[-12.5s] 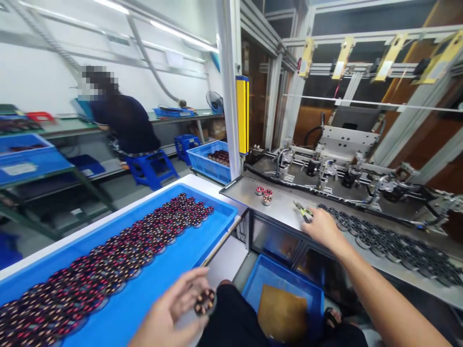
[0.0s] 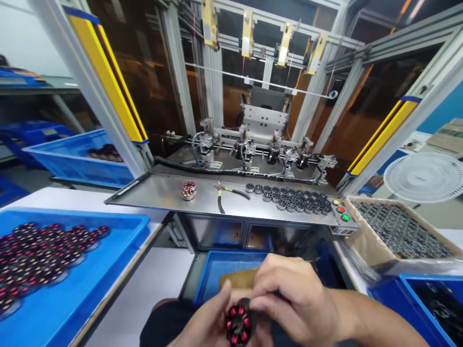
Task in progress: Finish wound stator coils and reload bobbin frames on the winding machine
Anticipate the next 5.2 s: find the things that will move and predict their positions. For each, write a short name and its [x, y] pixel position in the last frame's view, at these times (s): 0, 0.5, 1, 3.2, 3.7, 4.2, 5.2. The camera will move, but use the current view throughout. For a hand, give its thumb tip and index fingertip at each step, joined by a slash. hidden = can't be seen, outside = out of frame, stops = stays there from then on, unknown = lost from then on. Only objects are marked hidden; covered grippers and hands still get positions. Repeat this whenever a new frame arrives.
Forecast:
wound stator with red coils: [239, 324] [247, 312] [251, 297] hidden hidden [183, 292] [215, 283]
green and black cutting pliers: [224, 193] [224, 193] [224, 193] [224, 193] [224, 193] [220, 192] [244, 319]
left hand: [222, 284]/[252, 304] [224, 283]/[254, 295] [257, 321]/[237, 287] unknown
right hand: [254, 306]/[254, 309] [262, 302]/[263, 306] [265, 278]/[266, 288] [280, 290]/[276, 287] [252, 257]/[255, 263] [214, 200]/[220, 193] outside/[239, 297]

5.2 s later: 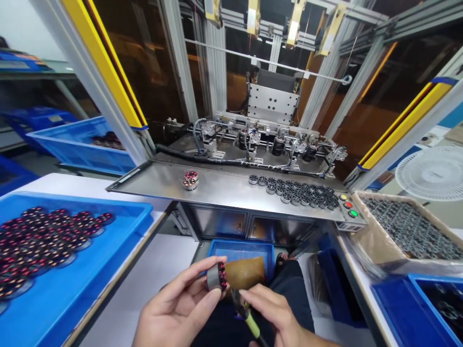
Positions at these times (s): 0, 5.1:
wound stator with red coils: [216, 278] [187, 281]
green and black cutting pliers: [247, 315] [246, 271]
left hand: [216, 287]/[215, 263] [173, 280]/[192, 255]
right hand: outside/[241, 292] [249, 300]/[238, 257]

